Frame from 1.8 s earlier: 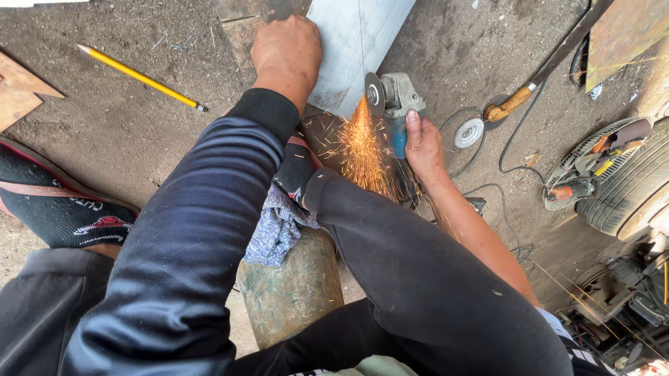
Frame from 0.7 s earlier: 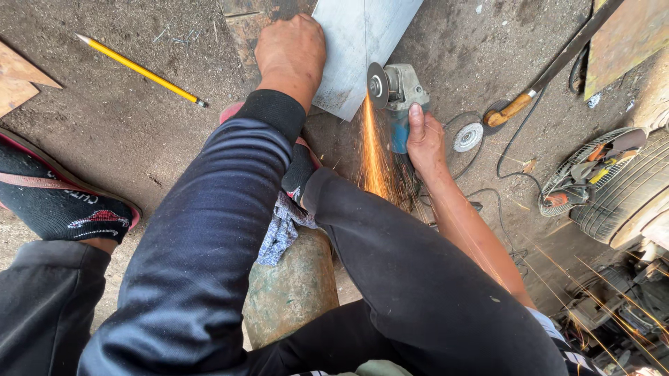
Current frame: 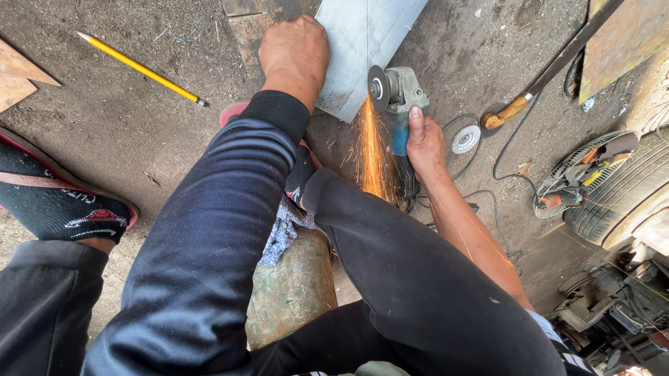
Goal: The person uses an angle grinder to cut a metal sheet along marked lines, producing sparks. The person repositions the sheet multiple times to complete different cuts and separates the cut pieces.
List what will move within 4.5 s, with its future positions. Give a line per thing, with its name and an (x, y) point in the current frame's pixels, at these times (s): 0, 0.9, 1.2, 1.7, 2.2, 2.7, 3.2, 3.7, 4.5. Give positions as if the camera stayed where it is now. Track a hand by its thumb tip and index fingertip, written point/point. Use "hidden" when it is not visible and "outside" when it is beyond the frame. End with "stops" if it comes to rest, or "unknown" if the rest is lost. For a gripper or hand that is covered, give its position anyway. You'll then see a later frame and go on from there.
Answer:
blue and grey angle grinder: (399, 119) (399, 119) (400, 119) (401, 117) (400, 112) (400, 111) (400, 110) (400, 108) (400, 104)
long marked metal sheet: (370, 25) (372, 22) (373, 22) (374, 21) (375, 17) (375, 14) (376, 15) (377, 12) (379, 9)
right hand: (415, 110)/(412, 130) (416, 108)/(410, 125) (417, 108)/(412, 125) (417, 106)/(414, 128) (417, 101)/(410, 118) (417, 99)/(407, 121) (416, 98)/(409, 117) (418, 95)/(411, 114) (418, 91)/(409, 111)

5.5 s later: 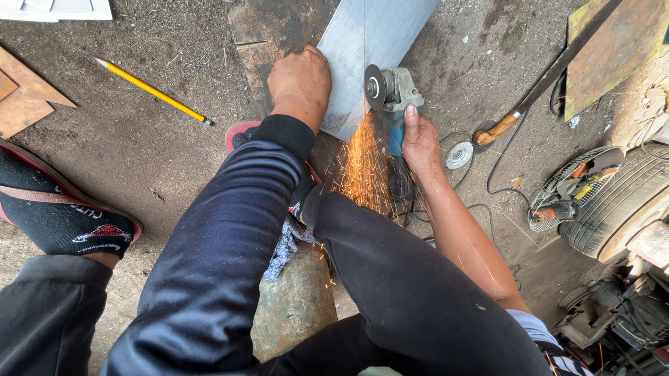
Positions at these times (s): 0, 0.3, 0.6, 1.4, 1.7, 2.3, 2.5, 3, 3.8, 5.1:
blue and grey angle grinder: (394, 120) (393, 123) (394, 121) (394, 116) (394, 116) (393, 114) (393, 114) (394, 111) (394, 109) (396, 99)
long marked metal sheet: (374, 38) (374, 37) (374, 37) (375, 35) (375, 37) (376, 36) (375, 36) (377, 34) (378, 32) (381, 26)
right hand: (410, 109)/(401, 126) (409, 111)/(404, 128) (410, 108)/(404, 128) (411, 103)/(400, 121) (410, 101)/(403, 121) (410, 99)/(402, 122) (410, 99)/(403, 122) (412, 96)/(402, 115) (411, 93)/(401, 117) (414, 82)/(403, 110)

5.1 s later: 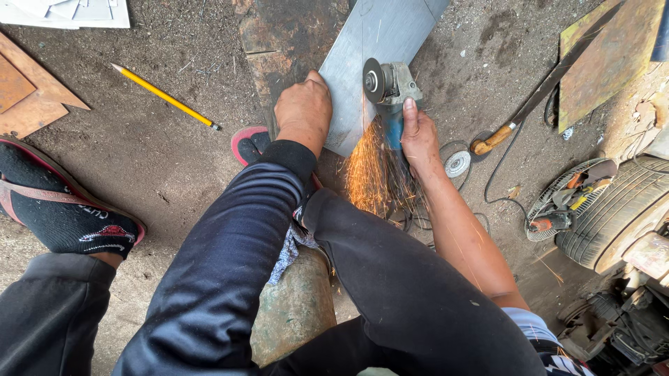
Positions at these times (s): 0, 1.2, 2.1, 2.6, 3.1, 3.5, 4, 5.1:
blue and grey angle grinder: (393, 116) (392, 113) (393, 108) (395, 105) (394, 102) (392, 102) (389, 99) (391, 92)
long marked metal sheet: (378, 49) (382, 41) (384, 34) (387, 30) (386, 28) (386, 28) (382, 25) (386, 23)
left hand: (313, 92)/(308, 88) (313, 91)/(308, 88) (315, 90)/(309, 87) (315, 91)/(310, 87) (314, 92)/(307, 86) (312, 100)/(300, 83) (310, 106)/(299, 86) (312, 107)/(300, 88)
right hand: (409, 101)/(400, 125) (410, 96)/(396, 122) (411, 89)/(399, 116) (412, 86)/(399, 109) (411, 83)/(399, 109) (409, 83)/(399, 110) (406, 79)/(395, 107) (410, 71)/(399, 101)

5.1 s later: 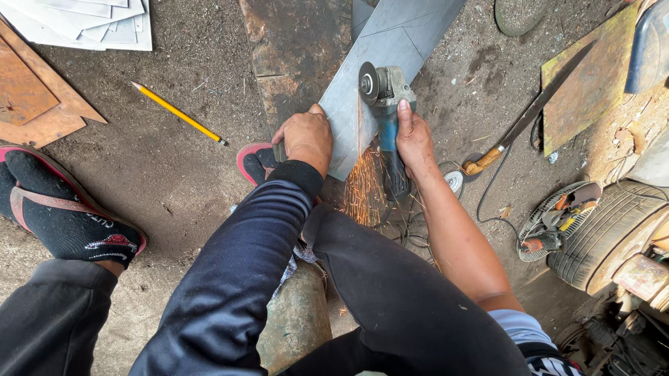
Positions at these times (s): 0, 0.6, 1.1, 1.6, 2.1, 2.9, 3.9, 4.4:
blue and grey angle grinder: (387, 120) (387, 117) (389, 118) (388, 117) (387, 117) (388, 109) (388, 106) (387, 103)
long marked metal sheet: (383, 60) (383, 56) (385, 55) (385, 54) (384, 55) (386, 48) (387, 44) (388, 41)
right hand: (404, 103)/(394, 127) (404, 99)/(394, 120) (405, 99)/(395, 124) (404, 99)/(393, 121) (403, 97)/(393, 123) (404, 88)/(392, 110) (406, 86)/(391, 107) (403, 82)/(391, 107)

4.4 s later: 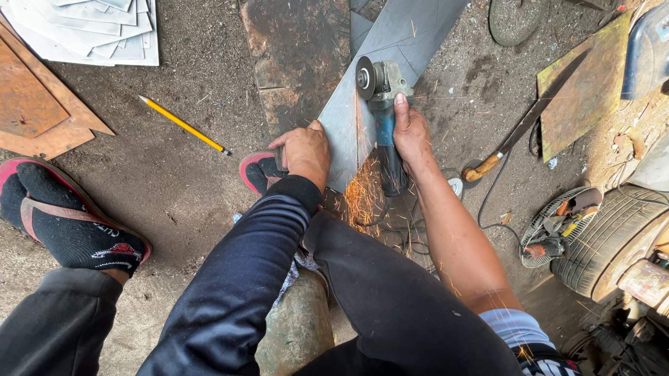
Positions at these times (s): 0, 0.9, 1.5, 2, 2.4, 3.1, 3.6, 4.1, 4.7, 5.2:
blue and grey angle grinder: (385, 116) (384, 115) (385, 112) (386, 106) (389, 104) (416, 145) (408, 151) (395, 138) stops
long marked metal sheet: (385, 57) (389, 52) (392, 46) (396, 40) (399, 80) stops
triangular metal piece: hidden hidden hidden hidden (342, 133) (335, 143) (312, 121) (287, 109) stops
left hand: (314, 150)/(301, 137) (313, 151)/(301, 144) (314, 151)/(301, 139) (314, 151)/(301, 141) (313, 152)/(301, 144) (310, 179)/(310, 183) (278, 136)/(268, 150) (264, 115)/(242, 114) stops
right hand: (400, 96)/(389, 120) (400, 93)/(388, 114) (401, 90)/(391, 115) (402, 84)/(392, 108) (403, 83)/(393, 108) (443, 127)/(411, 137) (429, 135)/(404, 148) (410, 122)/(403, 138) (409, 119)/(401, 138) (405, 119)/(399, 137)

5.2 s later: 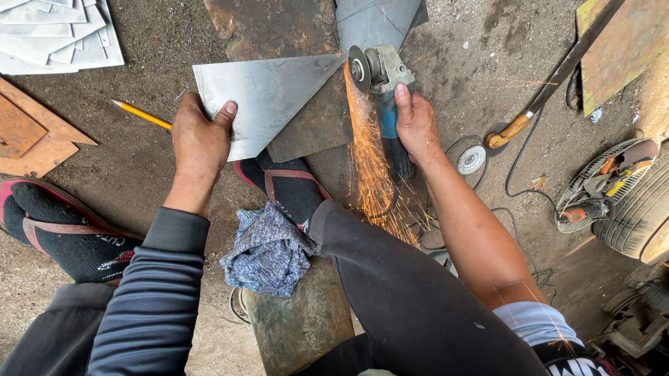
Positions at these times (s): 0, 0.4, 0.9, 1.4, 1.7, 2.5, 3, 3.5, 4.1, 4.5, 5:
blue and grey angle grinder: (388, 108) (384, 109) (411, 114) (426, 126) (417, 130) (400, 131) (399, 129) (400, 125) stops
triangular metal piece: (259, 95) (260, 96) (260, 107) (301, 82) (321, 67) stops
left hand: (232, 106)/(210, 109) (233, 109)/(211, 112) (275, 146)/(271, 134) (290, 122)/(294, 69) (306, 110)/(309, 51) (318, 100)/(313, 65) (316, 102)/(310, 67) (315, 101)/(308, 72) (311, 105)/(304, 88) (312, 103)/(304, 85) (314, 101)/(307, 82)
right hand: (400, 87)/(399, 108) (394, 86)/(396, 106) (437, 90)/(407, 106) (453, 107)/(425, 123) (437, 114)/(419, 132) (415, 116)/(411, 133) (411, 114)/(410, 132) (412, 110)/(413, 130) (412, 105)/(409, 124) stops

